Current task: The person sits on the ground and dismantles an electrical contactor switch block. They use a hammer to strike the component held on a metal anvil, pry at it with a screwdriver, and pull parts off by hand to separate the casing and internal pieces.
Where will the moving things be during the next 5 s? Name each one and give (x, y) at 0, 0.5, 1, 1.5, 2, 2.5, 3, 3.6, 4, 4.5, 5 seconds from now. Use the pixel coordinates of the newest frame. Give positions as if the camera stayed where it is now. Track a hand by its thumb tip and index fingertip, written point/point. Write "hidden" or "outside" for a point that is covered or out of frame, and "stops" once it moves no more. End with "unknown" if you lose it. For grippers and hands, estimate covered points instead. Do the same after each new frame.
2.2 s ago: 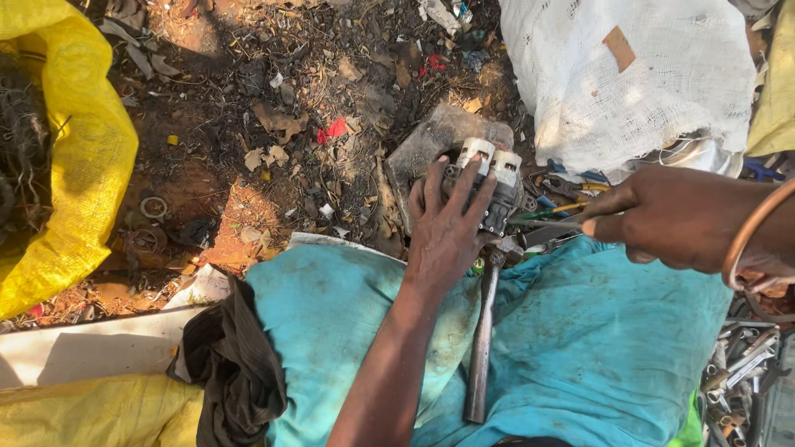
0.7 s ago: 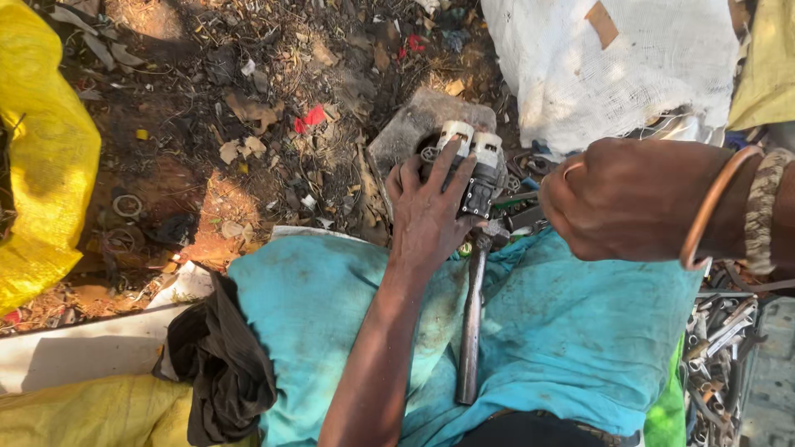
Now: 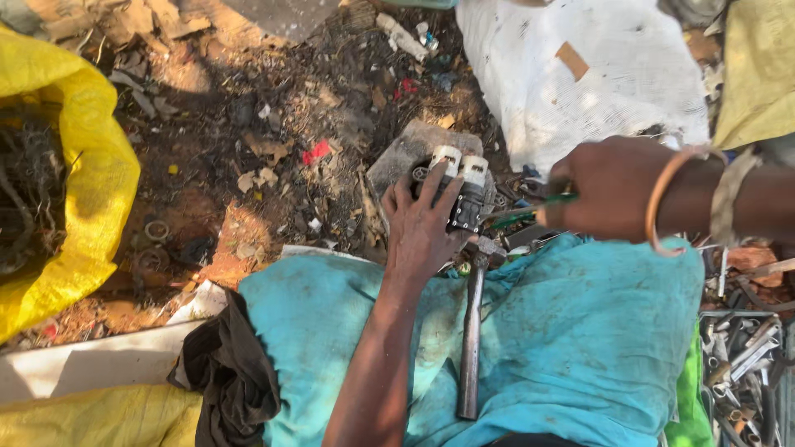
green-handled screwdriver: (544, 206) (536, 210) (529, 214) (525, 213) (521, 212) (536, 210) (540, 211) (550, 209) (549, 208) (540, 209) (531, 209)
left hand: (467, 240)/(461, 179) (471, 238)/(461, 176) (475, 223)/(491, 207) (447, 203)/(458, 179) (424, 181)/(415, 169) (434, 183)/(416, 161) (434, 180)/(411, 185) stops
right hand: (552, 220)/(568, 205) (537, 215)/(536, 191) (554, 221)/(557, 215) (550, 220)/(545, 205) (592, 227)/(584, 208) (555, 213)/(569, 209) (557, 211)/(574, 216) (568, 215)/(593, 215) (568, 219)/(561, 197) (573, 227)/(573, 194) (560, 231)/(579, 211)

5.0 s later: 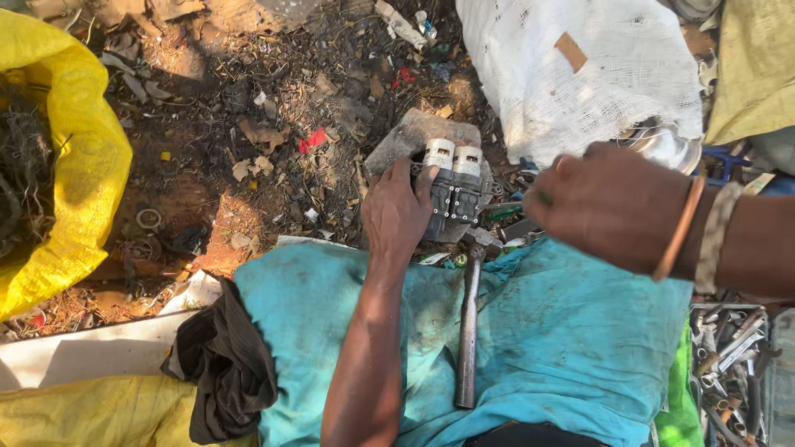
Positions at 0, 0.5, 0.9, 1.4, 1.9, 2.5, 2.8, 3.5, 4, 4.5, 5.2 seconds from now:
green-handled screwdriver: (528, 200) (529, 188) (509, 204) (518, 189) (529, 195) (542, 182) (521, 186) (519, 183) (583, 208) (600, 245) (557, 255)
black and white contactor switch block: (450, 186) (450, 185) (448, 186) (446, 187) (442, 187) (444, 185) (441, 183) (440, 184) (434, 182) (438, 188) (438, 188)
left hand: (433, 169)/(411, 172) (431, 167)/(408, 170) (429, 170)/(405, 173) (425, 168)/(400, 170) (419, 167)/(396, 169) (442, 193)/(430, 169) (466, 218)/(464, 200) (457, 216)/(461, 201) (445, 212)/(452, 196) (247, 298)/(237, 294) (413, 243)/(415, 188)
right hand: (557, 222)/(576, 203) (559, 208)/(561, 182) (558, 213)/(544, 197) (549, 216)/(542, 189) (561, 213)/(545, 181) (524, 202)/(535, 154) (486, 197)/(502, 181) (486, 203)/(491, 185) (535, 231)/(551, 203) (547, 252)/(570, 235) (543, 268)/(556, 243)

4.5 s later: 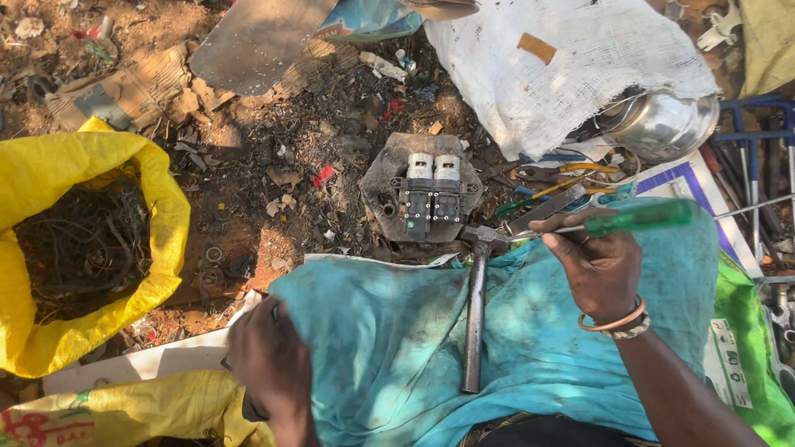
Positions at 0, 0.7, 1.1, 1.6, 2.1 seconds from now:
green-handled screwdriver: (602, 223) (551, 239) (546, 208) (529, 196) (548, 201)
left hand: (285, 308)/(275, 304) (430, 249)/(420, 199) (465, 224)/(467, 191) (459, 223)/(481, 210) (464, 245)/(445, 176)
right hand: (551, 238)/(569, 218) (540, 254)/(548, 227) (546, 218)/(587, 180) (529, 212)/(562, 170) (566, 216)/(595, 197)

